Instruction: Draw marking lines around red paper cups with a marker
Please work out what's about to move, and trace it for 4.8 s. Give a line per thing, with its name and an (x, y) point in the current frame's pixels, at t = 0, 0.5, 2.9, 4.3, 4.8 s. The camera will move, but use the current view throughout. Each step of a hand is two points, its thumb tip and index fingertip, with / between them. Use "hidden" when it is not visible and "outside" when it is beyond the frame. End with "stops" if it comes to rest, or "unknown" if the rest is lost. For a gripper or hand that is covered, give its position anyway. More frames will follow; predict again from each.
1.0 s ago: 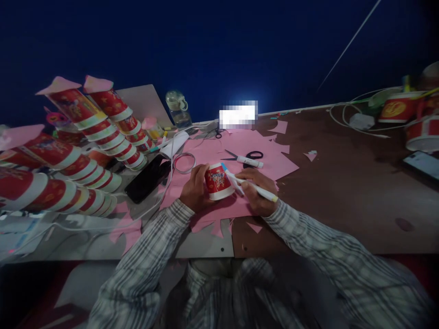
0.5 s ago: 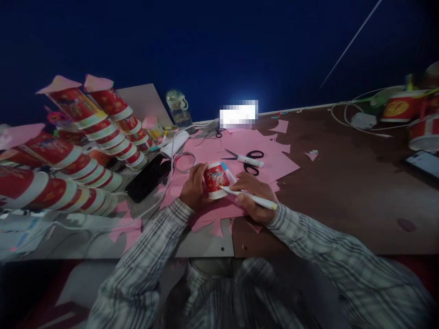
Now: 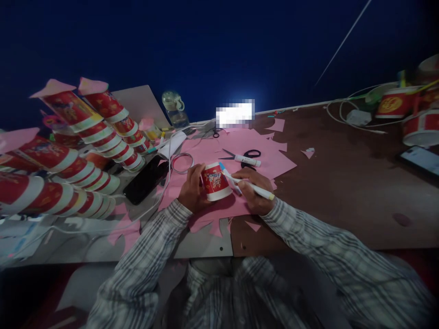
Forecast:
left hand: (221, 197)/(205, 164) (220, 194)/(202, 163) (219, 199)/(198, 163) (220, 197)/(200, 163) (217, 193)/(195, 161)
right hand: (240, 182)/(232, 177) (242, 184)/(232, 181) (248, 184)/(234, 185) (248, 180)/(234, 181) (250, 178)/(236, 179)

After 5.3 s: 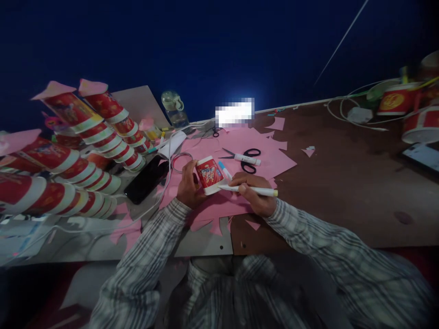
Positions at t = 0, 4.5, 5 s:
white marker with yellow end: (249, 190) (234, 183) (242, 178)
right hand: (238, 187)/(227, 188) (230, 192)/(219, 174) (235, 185)/(228, 171)

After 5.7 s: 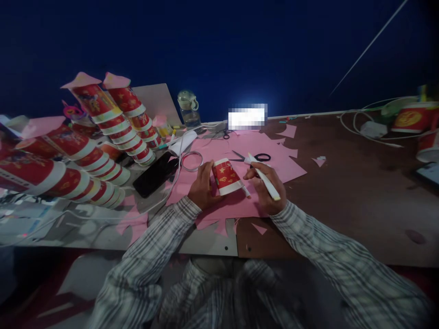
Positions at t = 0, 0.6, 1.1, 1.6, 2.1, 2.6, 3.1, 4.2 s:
white marker with yellow end: (264, 178) (259, 190) (262, 193) (267, 187) (274, 180) (257, 182) (255, 187) (253, 183)
left hand: (232, 195)/(214, 161) (234, 199)/(217, 162) (235, 199)/(218, 162) (231, 197)/(217, 162) (230, 196)/(216, 161) (229, 202)/(208, 155) (236, 210)/(218, 161) unknown
right hand: (255, 181)/(252, 164) (251, 196)/(243, 177) (252, 193)/(243, 182) (255, 186)/(252, 172) (261, 178)/(257, 165) (242, 188)/(246, 168) (246, 187)/(240, 175) (242, 189)/(241, 169)

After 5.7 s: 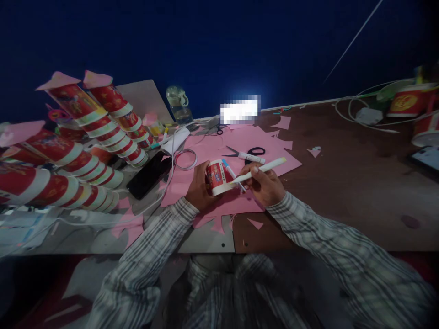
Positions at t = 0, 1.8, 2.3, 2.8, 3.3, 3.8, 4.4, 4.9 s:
white marker with yellow end: (259, 171) (256, 172) (257, 171) (263, 167) (266, 173) (250, 186) (246, 192) (258, 182)
right hand: (252, 165)/(243, 174) (240, 172)/(242, 179) (241, 170)/(243, 177) (248, 163)/(247, 169) (250, 166)/(245, 159) (235, 185)/(231, 169) (236, 185)/(226, 180) (243, 180)/(234, 167)

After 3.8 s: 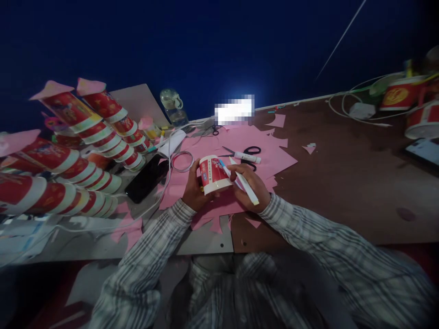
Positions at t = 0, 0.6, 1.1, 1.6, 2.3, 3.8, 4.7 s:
left hand: (219, 196)/(200, 158) (224, 201)/(203, 159) (225, 192)/(204, 160) (230, 194)/(207, 160) (228, 194)/(206, 161) (229, 196)/(208, 161) (221, 195)/(200, 159)
right hand: (231, 185)/(226, 169) (232, 185)/(221, 181) (238, 179)/(228, 168) (231, 179)/(227, 175) (233, 183)/(228, 185) (233, 181)/(229, 179) (237, 179)/(230, 165)

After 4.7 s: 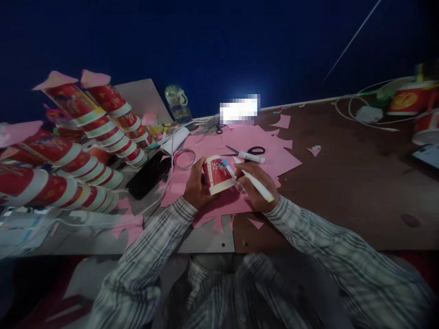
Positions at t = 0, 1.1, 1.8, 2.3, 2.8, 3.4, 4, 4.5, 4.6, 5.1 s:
white marker with yellow end: (256, 184) (257, 177) (261, 182) (252, 180) (248, 185) (258, 180) (261, 174) (257, 177) (262, 173) (262, 171)
right hand: (242, 178)/(235, 165) (246, 179)/(232, 174) (243, 181)/(235, 168) (239, 177)/(236, 172) (241, 179)/(234, 177) (244, 177)/(238, 166) (250, 171)/(241, 181) (247, 172)/(240, 182) (251, 169)/(242, 179) (251, 166)/(243, 178)

